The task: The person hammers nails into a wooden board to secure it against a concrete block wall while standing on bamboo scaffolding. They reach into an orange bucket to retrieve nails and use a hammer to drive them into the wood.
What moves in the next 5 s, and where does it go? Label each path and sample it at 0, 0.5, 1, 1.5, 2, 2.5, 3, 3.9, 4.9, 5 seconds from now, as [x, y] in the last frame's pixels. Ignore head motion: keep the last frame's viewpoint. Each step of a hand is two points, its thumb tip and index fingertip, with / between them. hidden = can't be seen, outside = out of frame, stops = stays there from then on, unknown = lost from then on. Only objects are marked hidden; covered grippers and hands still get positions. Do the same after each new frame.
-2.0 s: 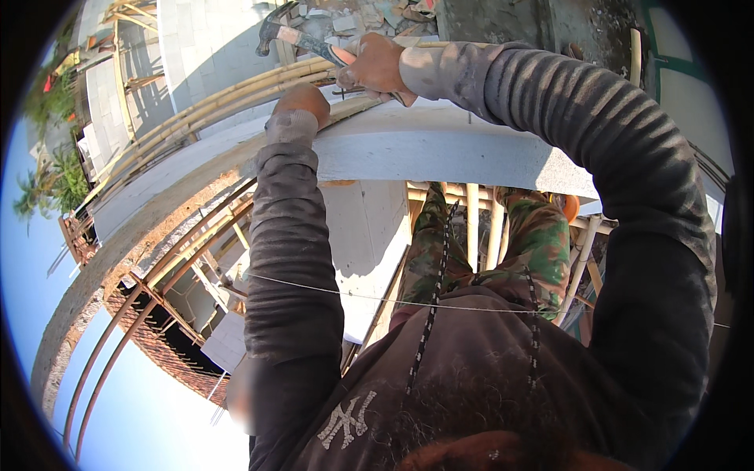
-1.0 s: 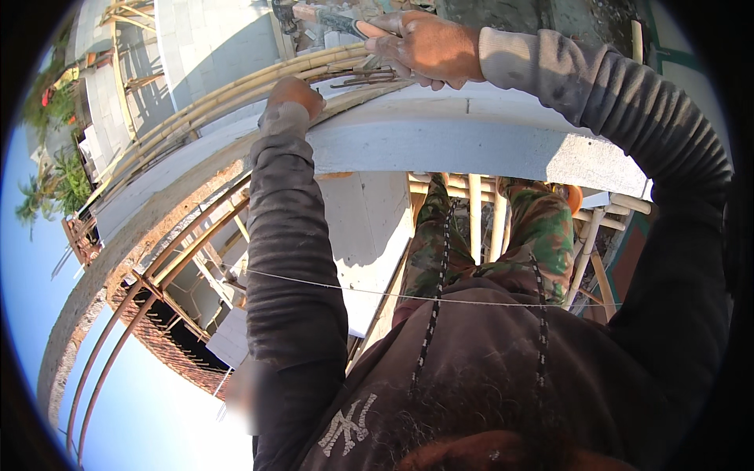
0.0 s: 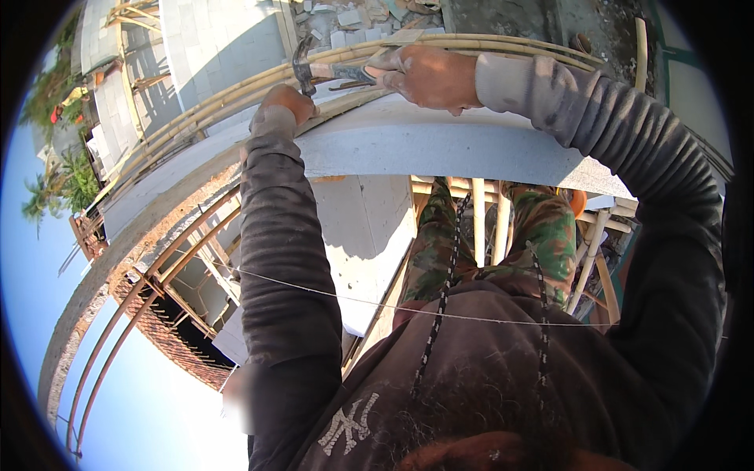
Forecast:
claw hammer: [348, 72] [354, 73] [365, 66] [352, 67] [348, 51] [353, 65] [356, 41] [359, 95] [482, 30] [467, 34]
left hand: [315, 112]/[296, 109] [313, 113]/[295, 108] [329, 170]/[292, 129] [343, 179]/[309, 126] [347, 183]/[311, 129] [346, 182]/[311, 128] [345, 183]/[311, 131] [348, 175]/[313, 130] [362, 157]/[329, 111] [362, 160]/[327, 115]
right hand: [380, 79]/[386, 65] [385, 76]/[393, 72] [409, 76]/[405, 60] [398, 84]/[391, 67] [393, 72]/[392, 58] [387, 75]/[393, 68] [385, 82]/[393, 79] [382, 102]/[404, 101] [521, 80]/[534, 72] [499, 81]/[512, 68]

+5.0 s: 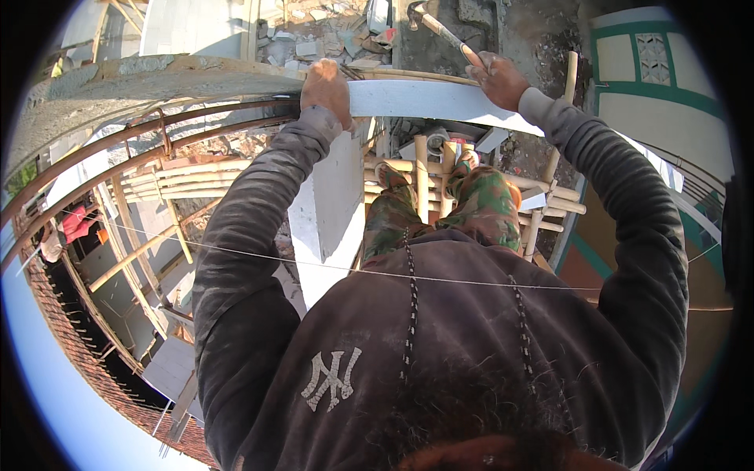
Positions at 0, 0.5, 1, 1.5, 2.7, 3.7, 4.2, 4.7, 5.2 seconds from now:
claw hammer: [452, 39] [430, 47] [439, 47] [431, 48] [431, 48] [306, 38] [316, 36] [322, 32] [328, 31]
dark metal nail: hidden hidden hidden [116, 127] [254, 74] [260, 79] stops
left hand: [353, 124]/[332, 82] [355, 122]/[338, 87] [285, 159]/[289, 152] [156, 144]/[189, 116] [262, 76]/[253, 83] [266, 83]/[256, 93] stops
right hand: [471, 69]/[477, 65] [454, 80]/[463, 75] [462, 82]/[471, 77] [458, 84]/[463, 79] [469, 79]/[472, 78] [324, 63]/[327, 72] [337, 59]/[337, 64] [342, 60]/[340, 51] [345, 59]/[342, 48]

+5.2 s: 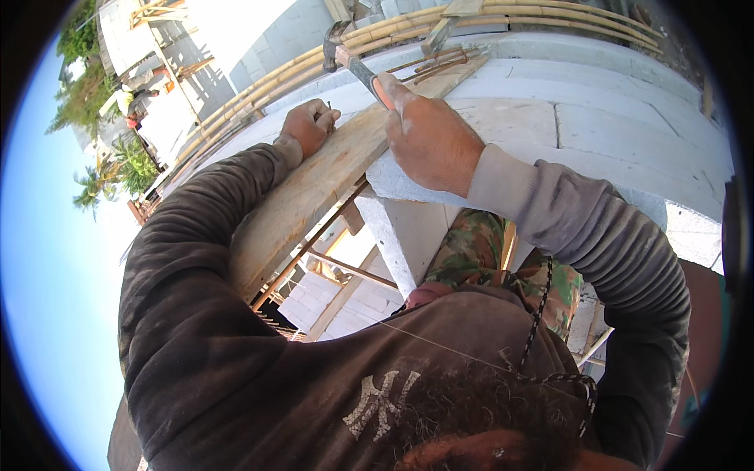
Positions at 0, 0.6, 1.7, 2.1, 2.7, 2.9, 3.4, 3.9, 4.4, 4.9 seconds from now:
claw hammer: [362, 72] [352, 78] [363, 62] [358, 73] [352, 101] [355, 105] [351, 99] [370, 78] [359, 102] [354, 90]
dark metal nail: [330, 108] [330, 108] [332, 117] [331, 115] [331, 117] [333, 120] [328, 132] [321, 152] [310, 185] [310, 185]
left hand: [336, 112]/[329, 122] [337, 114]/[327, 124] [339, 121]/[328, 129] [333, 120]/[334, 125] [336, 123]/[333, 127] [335, 124]/[333, 126] outside unknown
right hand: [400, 121]/[396, 85] [386, 125]/[386, 102] [387, 119]/[388, 87] [390, 130]/[391, 97] [388, 149]/[382, 115] [390, 149]/[383, 117] [376, 129]/[370, 96] [385, 112]/[382, 79] [381, 143]/[369, 102] [380, 133]/[378, 125]

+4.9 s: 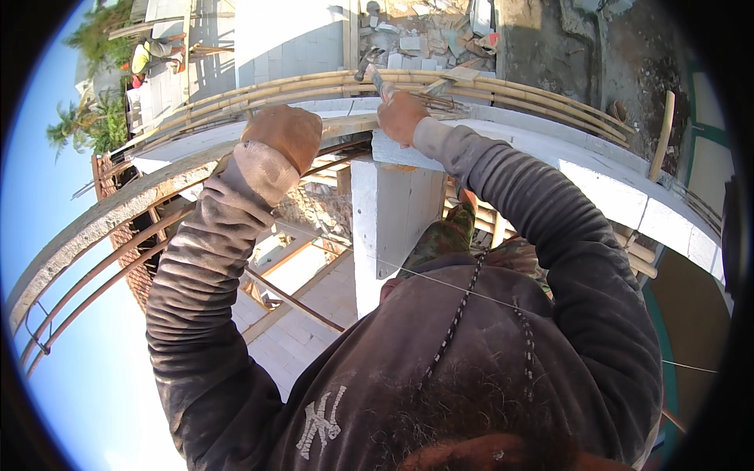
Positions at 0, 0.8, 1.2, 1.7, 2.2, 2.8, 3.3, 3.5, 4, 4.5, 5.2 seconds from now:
claw hammer: [381, 86] [398, 75] [370, 98] [380, 103] [382, 76] [379, 77] [375, 83] [370, 100] [376, 98] [374, 97] hidden
left hand: [298, 138]/[299, 140] [306, 133]/[304, 135] [310, 126]/[307, 130] [308, 132]/[305, 135] [304, 142]/[303, 139] [308, 135]/[305, 137] [311, 131]/[309, 133] [312, 131]/[310, 132] [311, 133]/[309, 133] [311, 132]/[308, 133] [349, 122]/[343, 113]
right hand: [387, 122]/[386, 119] [392, 102]/[394, 110] [394, 106]/[400, 113] [391, 114]/[392, 108] [391, 105]/[395, 109] [384, 104]/[389, 104] [386, 101]/[394, 98] [378, 106]/[389, 104] [384, 103]/[385, 103] [386, 101]/[379, 99] unknown

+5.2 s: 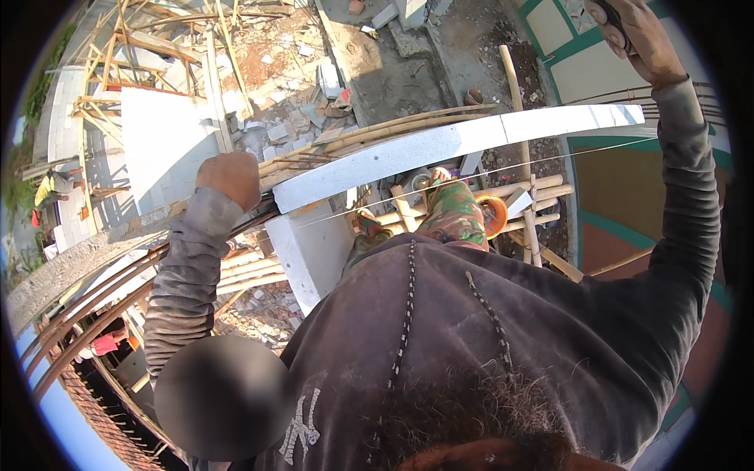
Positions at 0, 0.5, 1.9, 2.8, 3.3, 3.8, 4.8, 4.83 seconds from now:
claw hammer: [610, 16] [605, 210] hidden [467, 193] [422, 154] [422, 154] [417, 148] [418, 147]
left hand: [250, 179]/[243, 175] [179, 297]/[172, 277] [271, 235]/[279, 233] [289, 247]/[293, 247] [299, 251]/[286, 262] [303, 252]/[291, 263] [297, 246]/[287, 259] [297, 246]/[287, 258]
right hand: [612, 2]/outside [606, 175]/[605, 195] [507, 206]/[515, 208] [459, 193]/[467, 175] [421, 157]/[409, 140] [424, 160]/[411, 143] [418, 154]/[405, 137] [416, 154]/[404, 136]

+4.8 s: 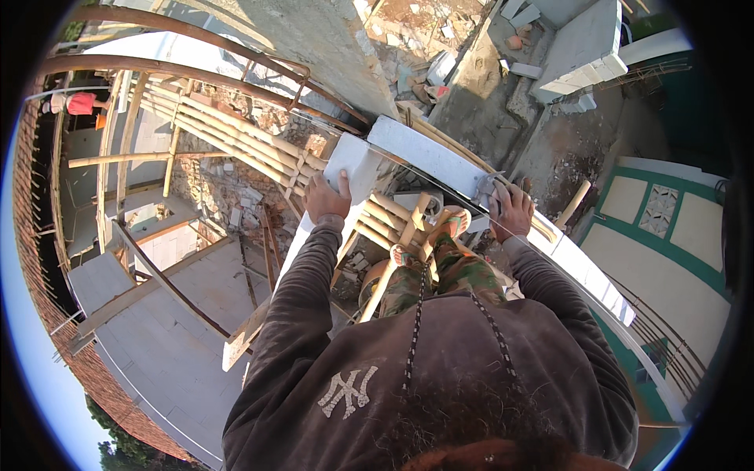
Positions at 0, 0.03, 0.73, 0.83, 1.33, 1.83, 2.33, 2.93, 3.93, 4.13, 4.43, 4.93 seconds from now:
claw hammer: [498, 198] [499, 198] [502, 188] [507, 186] [513, 171] [487, 146] [304, 213] [299, 199] [331, 260] [316, 277] [306, 321] [249, 374]
left hand: [342, 174]/[321, 175] [343, 174]/[322, 174] [366, 248]/[339, 226] [374, 278]/[353, 256] [367, 339]/[368, 336] [425, 335]/[423, 330] [451, 318]/[453, 314] [504, 344]/[508, 338] [501, 452]/[511, 446] stops
right hand: [493, 202]/[499, 183] [493, 200]/[498, 182] [500, 186]/[506, 171] [504, 184]/[509, 169] [506, 172]/[513, 158] [477, 152]/[481, 135] [307, 224]/[301, 210] [307, 208]/[300, 198] [338, 264]/[334, 256] [329, 278]/[326, 275] [318, 322]/[313, 318] [260, 376]/[247, 366]

